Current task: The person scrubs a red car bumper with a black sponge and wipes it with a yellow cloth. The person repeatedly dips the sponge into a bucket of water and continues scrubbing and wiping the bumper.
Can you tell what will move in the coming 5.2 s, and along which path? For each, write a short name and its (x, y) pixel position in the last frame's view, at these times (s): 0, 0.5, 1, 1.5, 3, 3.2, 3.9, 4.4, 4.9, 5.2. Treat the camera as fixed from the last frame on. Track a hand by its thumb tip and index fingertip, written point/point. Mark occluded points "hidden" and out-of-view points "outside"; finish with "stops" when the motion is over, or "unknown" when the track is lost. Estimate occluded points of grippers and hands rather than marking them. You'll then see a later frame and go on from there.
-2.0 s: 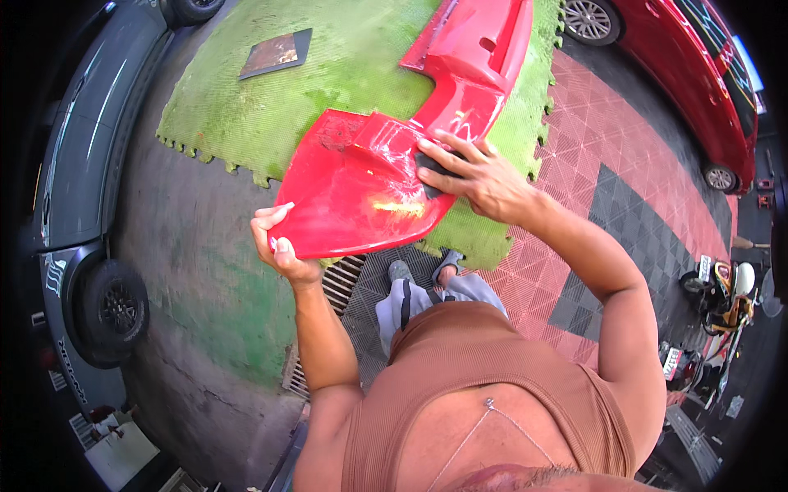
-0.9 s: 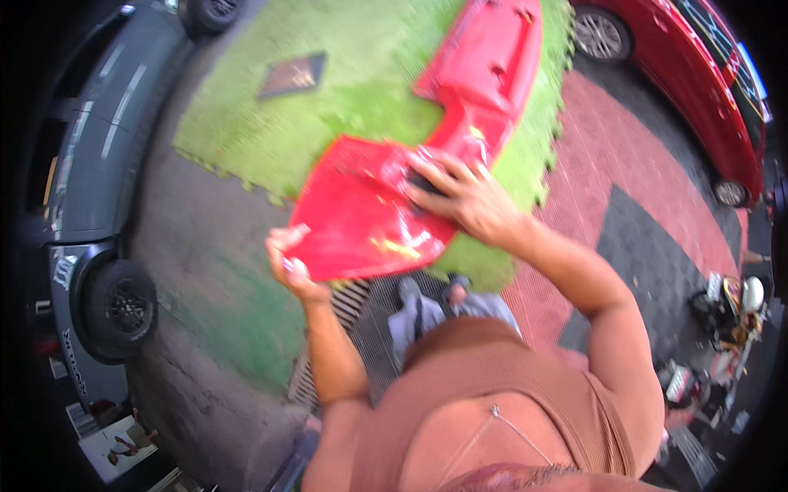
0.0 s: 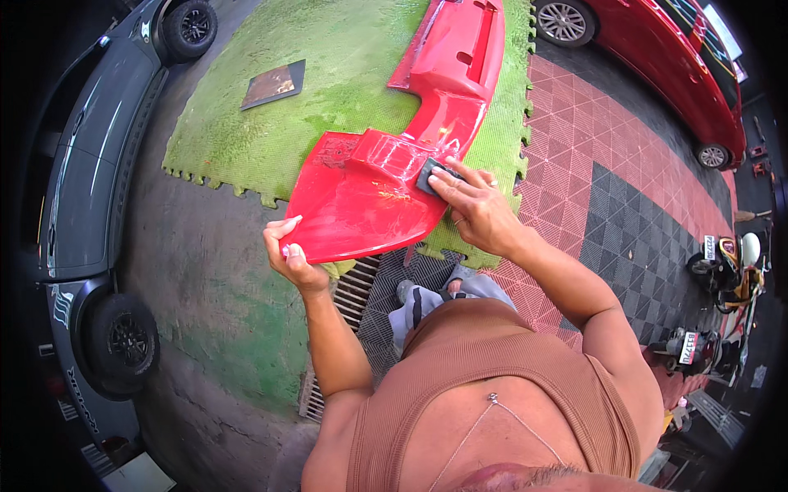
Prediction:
black sanding sponge: (437, 178) (423, 181) (402, 167) (412, 167) (538, 122) (532, 139) (464, 148) (445, 153) (443, 153) (480, 132)
left hand: (293, 246)/(295, 224) (293, 248)/(295, 224) (287, 252)/(290, 228) (284, 256)/(288, 233) (285, 249)/(290, 226) (288, 248)/(292, 225) (289, 248)/(291, 226) (283, 259)/(285, 235) stops
right hand: (462, 207)/(433, 176) (437, 204)/(398, 173) (417, 195)/(390, 161) (418, 196)/(398, 162) (542, 123)/(539, 107) (533, 135)/(528, 116) (475, 170)/(444, 144) (470, 165)/(429, 151) (462, 164)/(429, 154) (485, 152)/(465, 128)

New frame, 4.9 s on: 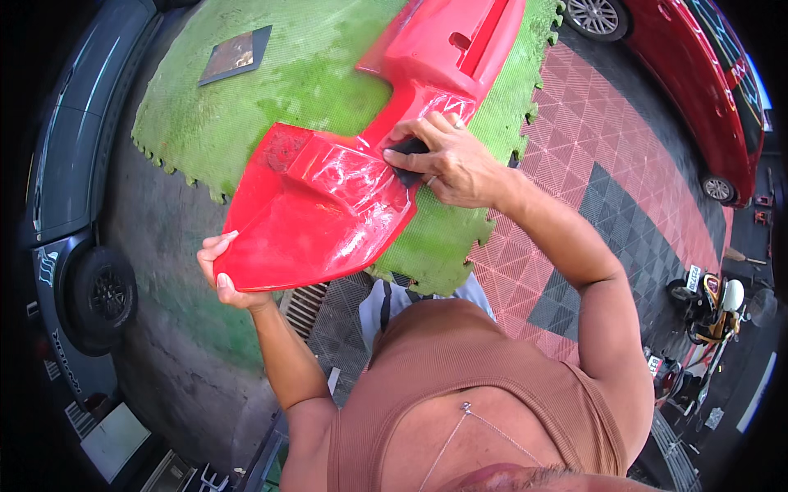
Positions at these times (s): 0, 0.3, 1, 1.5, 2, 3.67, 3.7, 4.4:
red car bumper: (414, 108) (413, 114) (410, 125) (403, 132) (396, 138) (380, 157) (379, 154) (386, 149)
black sanding sponge: (409, 160) (460, 138) (458, 134) (422, 178) (382, 229) (288, 245) (321, 230) (321, 223)
left hand: (220, 280)/(226, 244) (220, 276)/(227, 242) (229, 267)/(234, 235) (236, 261)/(239, 227) (242, 257)/(245, 228) (232, 252)/(240, 222) stops
right hand: (431, 175)/(391, 161) (462, 162)/(442, 131) (453, 162)/(444, 124) (452, 189)/(429, 154) (375, 262)/(351, 225) (313, 279)/(282, 245) (331, 269)/(303, 233) (321, 264)/(299, 231)

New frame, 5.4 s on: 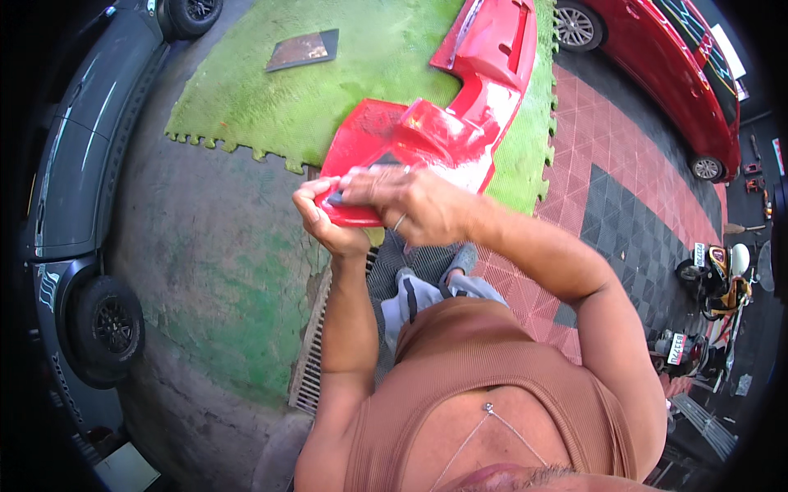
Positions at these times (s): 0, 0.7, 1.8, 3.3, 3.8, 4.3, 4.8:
red car bumper: (483, 106) (484, 108) (477, 106) (454, 110) (463, 103) (475, 98) (486, 100)
black sanding sponge: (367, 180) (390, 158) (471, 145) (457, 147) (421, 119) (444, 140) (489, 147)
left hand: (309, 205)/(328, 188) (312, 206)/(327, 186) (319, 204)/(331, 183) (369, 202)/(336, 185) (369, 207)/(336, 185) (365, 212)/(334, 186) (347, 217)/(320, 195)
right hand: (395, 214)/(354, 190) (411, 194)/(369, 177) (471, 151)/(466, 133) (431, 147)/(460, 143) (405, 133)/(434, 123) (426, 147)/(453, 138) (475, 151)/(480, 143)

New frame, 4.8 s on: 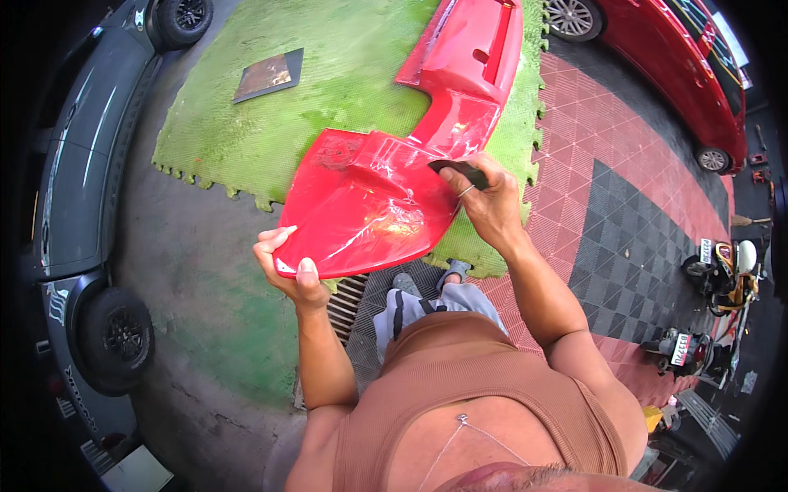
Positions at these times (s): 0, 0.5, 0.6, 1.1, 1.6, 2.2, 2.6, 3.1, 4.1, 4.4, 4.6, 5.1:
black sanding sponge: (459, 172) (399, 164) (407, 162) (375, 146) (416, 160) (411, 166) (417, 164) (376, 155) (599, 193) (562, 195) (543, 218) (535, 252)
yellow cloth: (330, 285) hidden hidden hidden hidden hidden hidden (336, 277) (337, 290) (438, 280) (488, 273) (484, 220)
left hand: (308, 262)/(285, 236) (316, 258)/(292, 232) (318, 257)/(293, 230) (319, 255)/(293, 228) (321, 254)/(294, 227) (326, 249)/(296, 229) (321, 249)/(297, 224) (319, 249)/(295, 224) (293, 270)/(296, 262) (410, 268)/(402, 263) (486, 241)/(478, 244) (479, 189)/(466, 206)
right hand: (444, 178)/(450, 168) (377, 185)/(400, 161) (380, 187)/(402, 162) (362, 171)/(386, 144) (393, 182)/(424, 159) (388, 181)/(418, 162) (389, 181)/(420, 160) (366, 172)/(399, 148) (608, 176)/(605, 180) (561, 180)/(560, 184) (543, 207)/(541, 209) (535, 242)/(534, 243)

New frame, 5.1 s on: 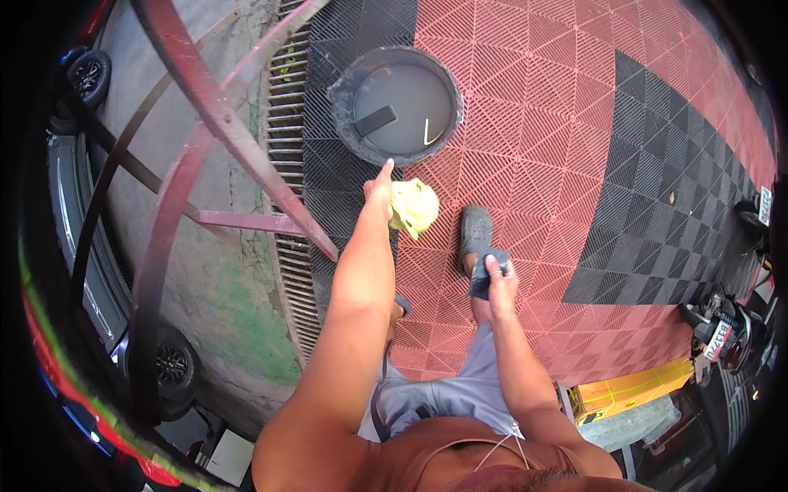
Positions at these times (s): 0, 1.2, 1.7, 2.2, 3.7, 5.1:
black sanding sponge: (489, 273) (405, 191) (417, 187) (426, 184) (473, 263) (176, 480)
yellow cloth: (412, 205) (394, 278) (414, 216) (424, 223) (87, 398) (155, 445)
dark gray bucket: (396, 106) (390, 195) (397, 198) stops
left hand: (389, 162)/(385, 185) (388, 248)/(388, 256) (416, 217)/(407, 200) (424, 217)/(415, 211) (95, 399)/(81, 395) (168, 452)/(146, 447)
right hand: (489, 255)/(490, 252) (411, 194)/(415, 188) (425, 182)/(432, 186) (423, 182)/(429, 181) (493, 237)/(448, 229) outside/(129, 434)

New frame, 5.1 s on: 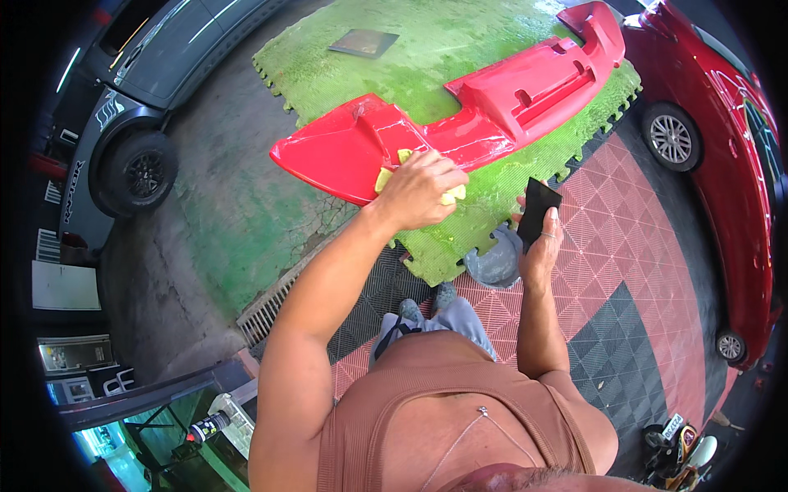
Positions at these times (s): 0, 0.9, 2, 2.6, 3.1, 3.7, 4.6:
red car bumper: (465, 135) (453, 125) (447, 118) (463, 130) (462, 132) (473, 134) (461, 126)
black sanding sponge: (537, 213) (405, 160) (391, 131) (390, 129) (420, 160) (404, 138) (422, 132)
yellow cloth: (419, 180) (306, 155) (312, 156) (309, 149) (307, 150) (312, 144) (334, 132)
left hand: (444, 196)/(455, 178) (318, 157)/(299, 141) (322, 163)/(304, 142) (318, 148)/(302, 135) (317, 146)/(301, 135) (316, 140)/(304, 131) (346, 144)/(319, 131)
right hand: (554, 208)/(539, 188) (397, 180)/(400, 147) (386, 167)/(388, 120) (392, 160)/(390, 125) (414, 184)/(413, 151) (406, 165)/(404, 134) (421, 158)/(413, 131)

